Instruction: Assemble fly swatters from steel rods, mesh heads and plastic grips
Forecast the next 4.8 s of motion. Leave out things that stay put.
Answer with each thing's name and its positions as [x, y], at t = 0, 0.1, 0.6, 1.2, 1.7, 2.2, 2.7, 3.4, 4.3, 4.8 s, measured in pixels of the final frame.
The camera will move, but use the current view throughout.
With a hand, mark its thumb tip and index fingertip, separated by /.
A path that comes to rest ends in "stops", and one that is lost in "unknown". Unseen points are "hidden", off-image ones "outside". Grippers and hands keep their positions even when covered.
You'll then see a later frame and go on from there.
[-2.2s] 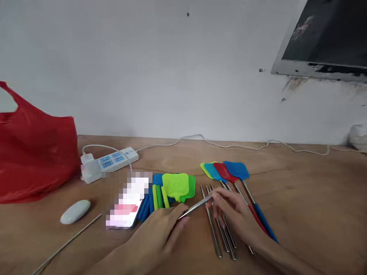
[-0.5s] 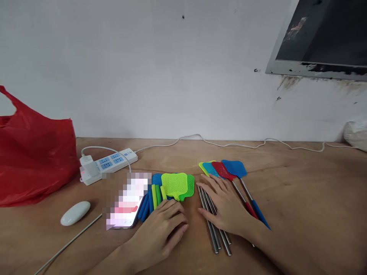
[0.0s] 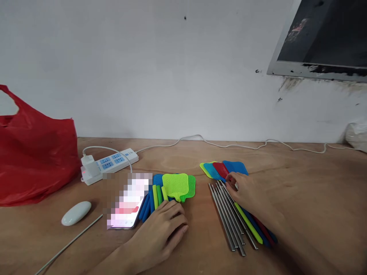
blue mesh swatter head: [236, 167] [236, 167] [236, 167] [224, 155] [191, 179] [182, 201] [183, 201] [180, 199] [192, 201] [177, 185]
blue plastic grip: [271, 235] [271, 235] [271, 235] [265, 225] [265, 199] [254, 201] [253, 205] [256, 205] [245, 197] [240, 200]
steel rod: hidden hidden hidden [239, 178] [227, 191] [221, 200] [221, 202] [225, 197] [223, 217] [220, 219]
left hand: [185, 226]/[187, 234] [185, 225]/[187, 234] [186, 226]/[188, 234] [185, 226]/[187, 235] [168, 192]/[166, 178] [178, 197]/[171, 205] [179, 196]/[173, 202] [176, 194]/[171, 198] [180, 212]/[190, 205] [170, 196]/[174, 184]
right hand: [228, 182]/[227, 183] [232, 184]/[232, 186] [244, 185]/[242, 183] [235, 177]/[233, 167] [218, 187]/[212, 185] [211, 201]/[206, 201] [210, 203]/[208, 208] [213, 197]/[213, 196] [214, 207]/[201, 201] [209, 211]/[198, 205]

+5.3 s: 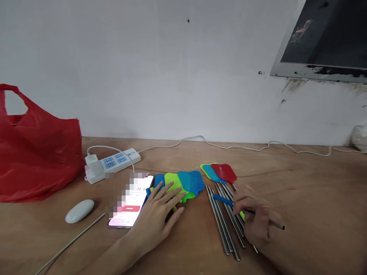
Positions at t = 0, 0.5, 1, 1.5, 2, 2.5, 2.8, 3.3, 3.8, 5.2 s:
blue plastic grip: [224, 200] [212, 189] [200, 184] [182, 212] [182, 214] [183, 209] [169, 199] [162, 197] [164, 207] hidden
steel rod: [258, 216] [248, 197] [232, 183] [216, 195] [222, 189] [228, 193] [227, 195] [225, 198] [225, 198] [233, 206]
left hand: [181, 209]/[189, 195] [175, 210]/[182, 209] [177, 206]/[181, 204] [186, 217]/[184, 214] [178, 211]/[176, 227] [179, 215]/[187, 203] [172, 200]/[176, 187] [167, 192]/[165, 188] [177, 204]/[175, 185] [179, 206]/[178, 185]
right hand: [266, 206]/[237, 217] [249, 184]/[232, 197] [232, 179]/[227, 184] [213, 197]/[208, 196] [231, 181]/[228, 182] [230, 177]/[228, 182] [229, 178]/[228, 183] [227, 180]/[225, 185] [225, 180]/[224, 187] [223, 178]/[217, 182]

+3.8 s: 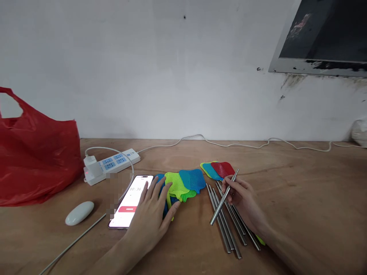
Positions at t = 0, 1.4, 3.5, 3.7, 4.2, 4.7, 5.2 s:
red mesh swatter head: [223, 170] [223, 170] [224, 170] [223, 160] [189, 196] [184, 204] [182, 204]
red plastic grip: hidden hidden [263, 226] [266, 225] [259, 198] [258, 205] [262, 205]
steel rod: [225, 196] [233, 204] [234, 212] [234, 212] hidden hidden hidden
steel rod: hidden hidden [240, 188] [240, 185] [225, 196] [223, 204] [223, 204]
left hand: [177, 203]/[175, 184] [180, 205]/[177, 185] [182, 213]/[185, 199] [181, 210]/[185, 195] [173, 193]/[174, 181] [180, 199]/[176, 185] [179, 196]/[173, 181]
right hand: [225, 178]/[224, 185] [223, 176]/[217, 181] [237, 185]/[239, 188] [232, 180]/[232, 180] [216, 197]/[210, 196] [211, 205]/[210, 208] [210, 204]/[217, 209]

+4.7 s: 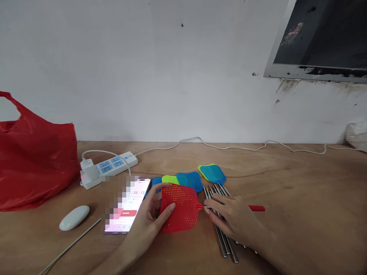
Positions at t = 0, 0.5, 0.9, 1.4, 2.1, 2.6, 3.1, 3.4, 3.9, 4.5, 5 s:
red mesh swatter head: [180, 208] [179, 207] [178, 206] [180, 207] [171, 201] [185, 208] [179, 187] [180, 184] stops
red plastic grip: [253, 208] [258, 208] [253, 207] [263, 209] [269, 218] hidden hidden hidden [240, 237] [185, 209] [188, 211]
steel rod: [219, 207] [220, 207] [218, 205] [224, 208] [225, 198] [219, 197] [227, 190] [230, 188] [230, 191] [216, 187] [217, 189]
left hand: [176, 202]/[172, 189] [175, 199]/[170, 185] [174, 199]/[169, 183] [174, 197]/[167, 177] [167, 189]/[162, 177] [180, 191]/[175, 185] [178, 189]/[178, 191] [175, 185]/[174, 190] [186, 210]/[189, 193] [190, 219]/[190, 208] [187, 214]/[184, 226]
right hand: [208, 208]/[206, 212] [207, 207]/[213, 212] [208, 207]/[205, 210] [211, 206]/[213, 215] [212, 191]/[214, 201] [200, 200]/[209, 208] [209, 184]/[214, 194] [215, 179]/[217, 191] [221, 169]/[225, 188] [214, 182]/[210, 188] [214, 184]/[211, 191]

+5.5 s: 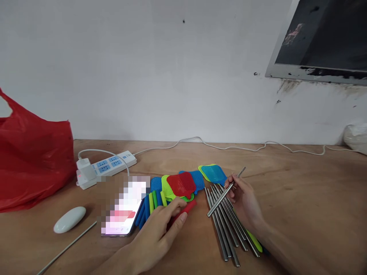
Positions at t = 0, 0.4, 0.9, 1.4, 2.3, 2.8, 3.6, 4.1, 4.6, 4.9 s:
red plastic grip: [185, 210] [177, 206] [171, 212] [171, 210] [166, 197] stops
steel rod: [227, 192] [221, 196] [218, 201] [234, 219] [237, 219] [241, 229] [240, 222] [232, 215] [231, 221] [232, 210]
left hand: [185, 214]/[184, 219] [178, 196]/[176, 200] [170, 197]/[167, 189] [171, 199]/[170, 195] [174, 207]/[175, 209] [175, 206]/[175, 212] stops
right hand: [232, 174]/[231, 182] [225, 177]/[225, 186] [220, 179]/[221, 188] [222, 176]/[217, 171] [222, 178]/[213, 173] [225, 178]/[220, 187] [223, 180]/[220, 182] [231, 176]/[242, 199] [233, 180]/[243, 202] [228, 177]/[226, 182]

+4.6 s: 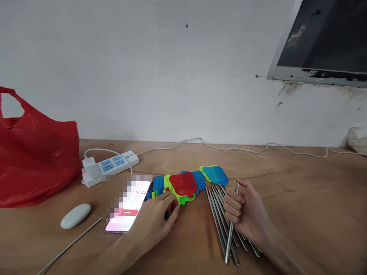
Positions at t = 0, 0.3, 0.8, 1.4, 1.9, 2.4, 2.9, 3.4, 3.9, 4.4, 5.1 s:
blue mesh swatter head: [215, 175] [215, 175] [215, 175] [215, 175] [215, 175] [215, 175] [219, 170] [196, 171] [187, 189] [183, 193] [186, 193]
steel rod: [232, 222] [233, 211] [238, 214] [238, 220] [238, 220] [238, 220] [238, 220] hidden hidden hidden hidden
steel rod with blue grip: hidden hidden [248, 224] [248, 224] [248, 224] [248, 224] [245, 216] [239, 203] [236, 203] [233, 208] [242, 208]
left hand: [176, 206]/[174, 214] [177, 205]/[175, 213] [178, 207]/[177, 216] [179, 209]/[178, 217] [179, 209]/[178, 217] [179, 210]/[178, 218] [179, 210]/[178, 218] [176, 200]/[177, 186] [179, 194]/[179, 185] [182, 196]/[178, 211] [182, 190]/[174, 206]
right hand: [234, 181]/[244, 203] [230, 178]/[227, 183] [218, 185]/[214, 180] [220, 195]/[214, 187] [219, 195]/[220, 198] [232, 190]/[232, 192] [232, 191]/[235, 195] [221, 190]/[216, 190] [213, 198]/[210, 202] [208, 206]/[205, 205] [209, 200]/[213, 212]

